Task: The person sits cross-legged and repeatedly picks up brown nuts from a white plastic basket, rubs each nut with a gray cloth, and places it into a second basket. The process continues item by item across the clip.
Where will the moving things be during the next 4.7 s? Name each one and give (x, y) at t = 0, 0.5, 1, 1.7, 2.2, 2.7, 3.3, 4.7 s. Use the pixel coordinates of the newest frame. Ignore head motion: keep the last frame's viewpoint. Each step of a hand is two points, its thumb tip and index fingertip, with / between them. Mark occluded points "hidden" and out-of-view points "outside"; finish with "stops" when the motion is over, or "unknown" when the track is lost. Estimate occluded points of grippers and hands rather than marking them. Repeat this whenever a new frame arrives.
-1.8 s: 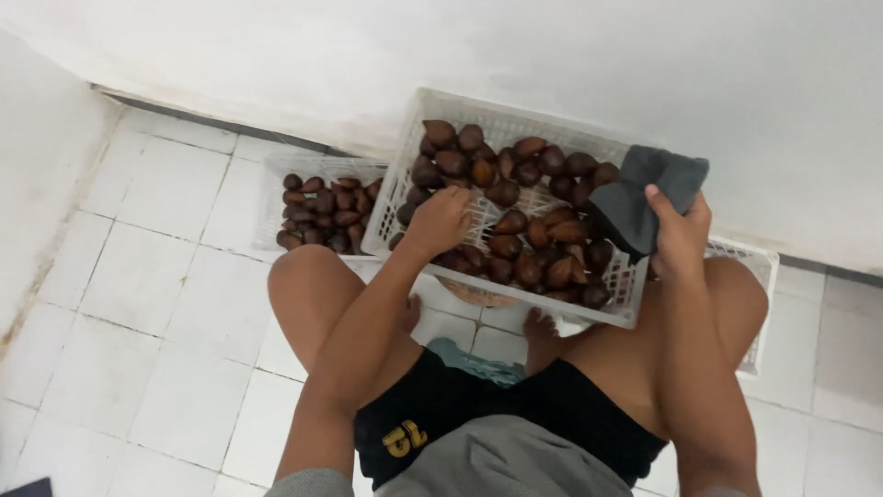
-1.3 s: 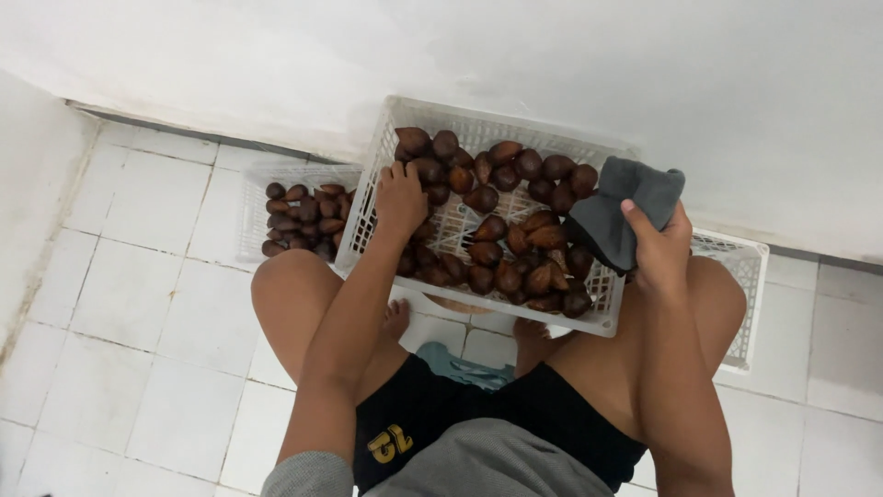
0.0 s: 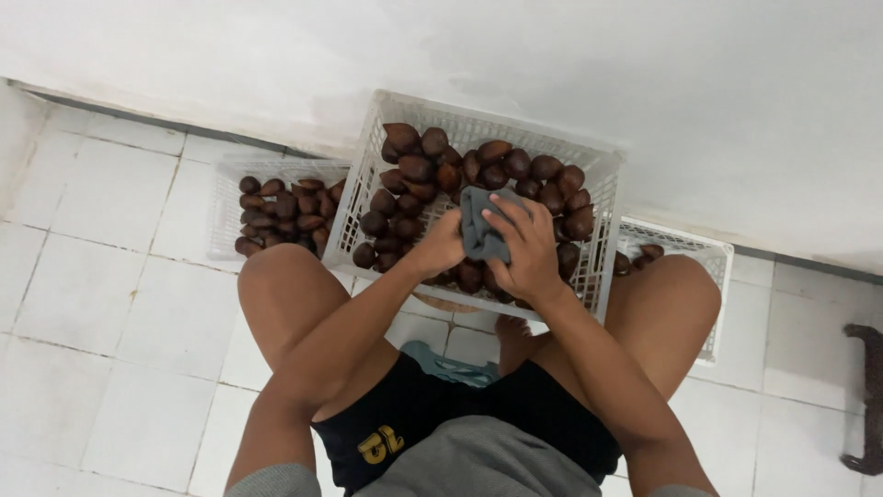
gray cloth: (486, 224) (552, 201) (498, 227) (535, 216) (529, 222) (524, 226) (512, 230) (521, 226)
brown teardrop-shaped salak fruit: (492, 212) (503, 216) (499, 213) (494, 209) (522, 234) (506, 221) (483, 230) (514, 236)
left hand: (497, 223)/(505, 199) (487, 223)/(501, 197) (497, 224)/(506, 197) (498, 217)/(495, 182) (527, 254)/(532, 206) (511, 233)/(503, 203) (501, 235)/(504, 212) (510, 248)/(512, 211)
right hand: (483, 260)/(482, 207) (576, 181)/(559, 186) (498, 260)/(501, 206) (560, 188)/(528, 204) (541, 198)/(507, 212) (530, 215)/(519, 218) (521, 227)/(517, 195) (540, 206)/(517, 215)

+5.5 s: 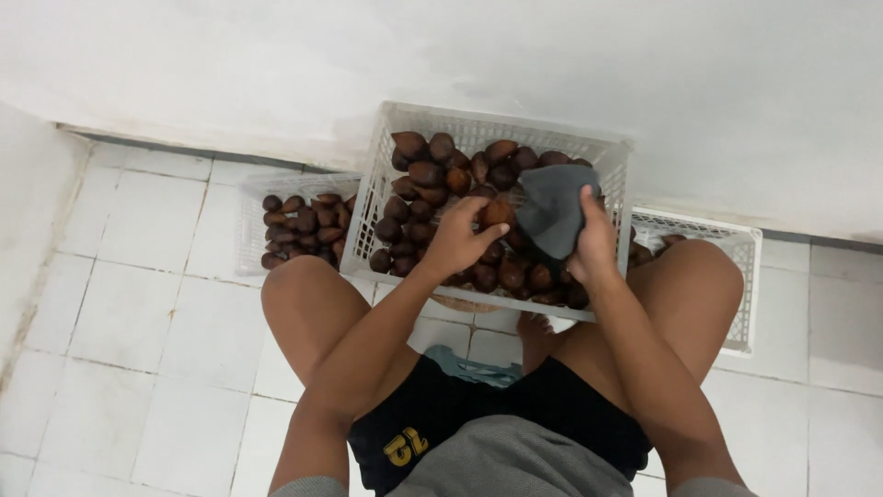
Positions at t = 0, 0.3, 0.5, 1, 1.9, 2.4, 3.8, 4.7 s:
gray cloth: (555, 207) (537, 232) (541, 222) (526, 228) (529, 229) (521, 228) stops
brown teardrop-shaped salak fruit: (497, 215) (521, 228) (513, 221) (497, 218) (506, 224) (495, 220) (505, 230) (499, 225)
left hand: (507, 223)/(498, 202) (524, 238)/(529, 208) (510, 228)/(504, 196) (511, 224)/(497, 196) (511, 234)/(501, 208) (497, 226)/(487, 203) (512, 234)/(508, 213) (504, 225)/(498, 206)
right hand: (588, 183)/(563, 191) (550, 202)/(527, 217) (559, 195)/(535, 209) (547, 204)/(526, 215) (541, 203)/(522, 218) (533, 208)/(519, 210) (539, 208)/(521, 206) (531, 207)/(516, 205)

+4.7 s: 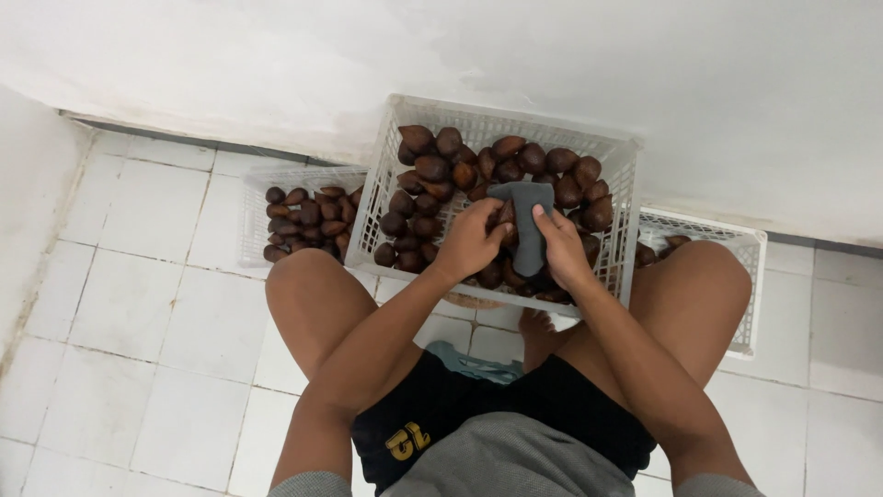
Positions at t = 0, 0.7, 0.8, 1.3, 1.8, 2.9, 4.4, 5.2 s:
brown teardrop-shaped salak fruit: (505, 221) (490, 203) (494, 205) (505, 219) (503, 217) (512, 223) (501, 221) (496, 216)
left hand: (511, 222)/(504, 202) (490, 203)/(480, 186) (494, 206)/(485, 189) (510, 220)/(500, 203) (508, 216)/(497, 196) (516, 223)/(506, 207) (508, 222)/(498, 204) (502, 219)/(491, 203)

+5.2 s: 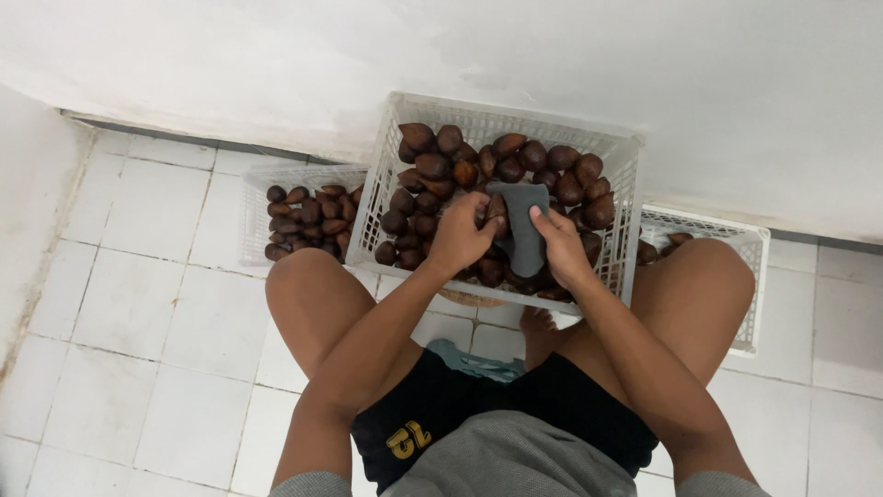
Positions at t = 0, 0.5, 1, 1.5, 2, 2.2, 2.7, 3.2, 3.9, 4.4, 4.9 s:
brown teardrop-shaped salak fruit: (495, 214) (505, 217) (505, 219) (492, 206) (515, 221) (510, 220) (511, 214) (513, 228) stops
left hand: (502, 217)/(491, 201) (511, 218)/(501, 203) (509, 218)/(504, 201) (496, 209)/(487, 197) (515, 224)/(510, 210) (510, 222)/(502, 211) (503, 210)/(499, 202) (508, 217)/(509, 211) stops
right hand: (534, 207)/(519, 206) (539, 204)/(524, 204) (539, 205)/(524, 204) (538, 207)/(522, 207) (553, 200)/(535, 205) (549, 202)/(532, 208) (552, 197)/(534, 208) (527, 215)/(529, 215) (521, 217)/(523, 216) stops

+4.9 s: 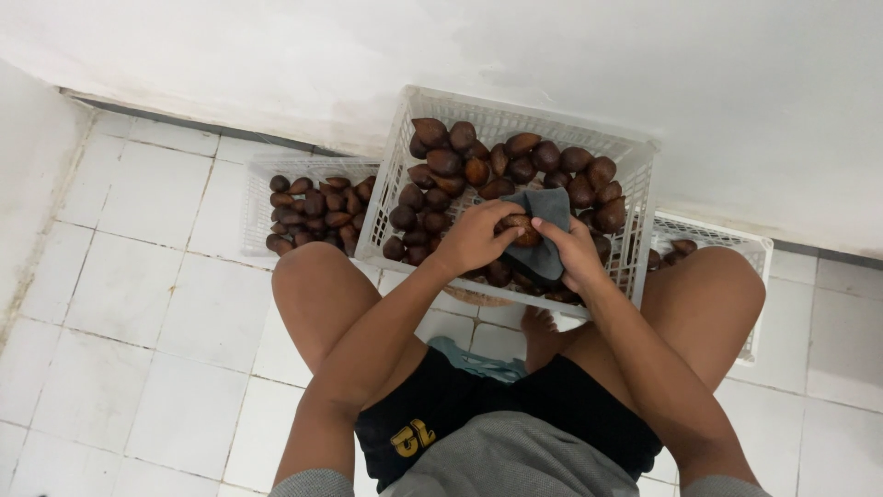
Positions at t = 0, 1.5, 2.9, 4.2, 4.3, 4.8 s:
gray cloth: (544, 232) (543, 229) (276, 212) (354, 237) (338, 249) (337, 239)
brown teardrop-shaped salak fruit: (520, 231) (412, 149) (258, 216) hidden hidden hidden
left hand: (521, 227)/(525, 212) (400, 153)/(399, 138) (200, 219)/(197, 187) (181, 175)/(178, 142) (183, 167)/(185, 140) (244, 154)/(266, 178)
right hand: (532, 219)/(533, 216) (549, 212)/(548, 209) (248, 199)/(259, 204) (343, 236)/(371, 236) (327, 244)/(353, 240) (333, 262)/(335, 218)

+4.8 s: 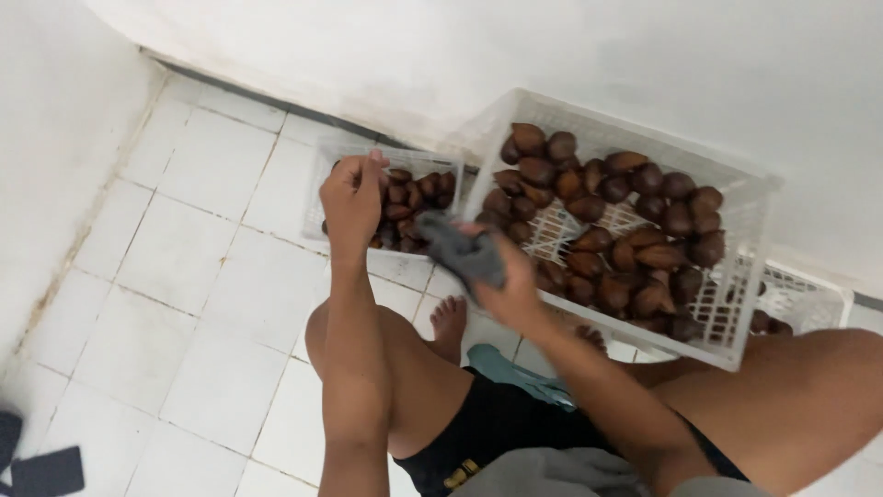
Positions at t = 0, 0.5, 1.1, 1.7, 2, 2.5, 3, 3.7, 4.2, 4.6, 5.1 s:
gray cloth: (461, 253) (773, 220) (783, 232) (797, 226) (736, 229) (671, 241) (666, 252) (659, 251) (661, 258) (670, 248) (681, 251)
left hand: (374, 152)/(389, 179) (526, 203)/(548, 190) (624, 260)/(625, 247) (637, 258)/(628, 258) (656, 261)/(656, 248) (649, 269)/(652, 239) (635, 259)/(634, 274) (649, 256)/(640, 240) (669, 262)/(668, 248) (665, 266)/(672, 244) (668, 262)/(679, 240)
right hand: (456, 276)/(460, 230) (758, 224)/(788, 201) (779, 234)/(799, 218) (786, 229)/(808, 212) (750, 236)/(752, 217) (709, 219)/(668, 221) (664, 286)/(662, 242) (658, 253)/(662, 225) (663, 259)/(664, 234) (679, 244)/(673, 227) (657, 265)/(683, 228)

